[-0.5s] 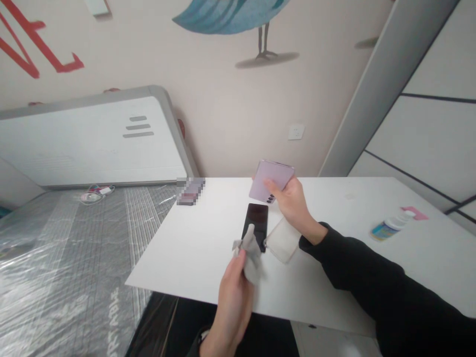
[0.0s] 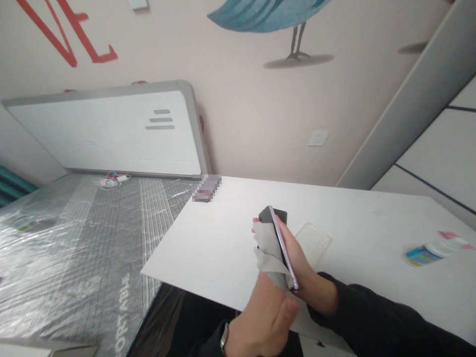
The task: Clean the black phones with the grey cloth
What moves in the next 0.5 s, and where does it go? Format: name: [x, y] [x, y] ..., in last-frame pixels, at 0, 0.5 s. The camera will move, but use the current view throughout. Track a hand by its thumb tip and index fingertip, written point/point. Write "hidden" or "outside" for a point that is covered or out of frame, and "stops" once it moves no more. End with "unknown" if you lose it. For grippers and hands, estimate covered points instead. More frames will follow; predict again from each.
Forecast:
grey cloth: [269, 254] [251, 241]
left hand: [292, 292]/[292, 258] [233, 253]/[252, 230]
right hand: [272, 214]/[249, 220] [272, 213]/[255, 208]

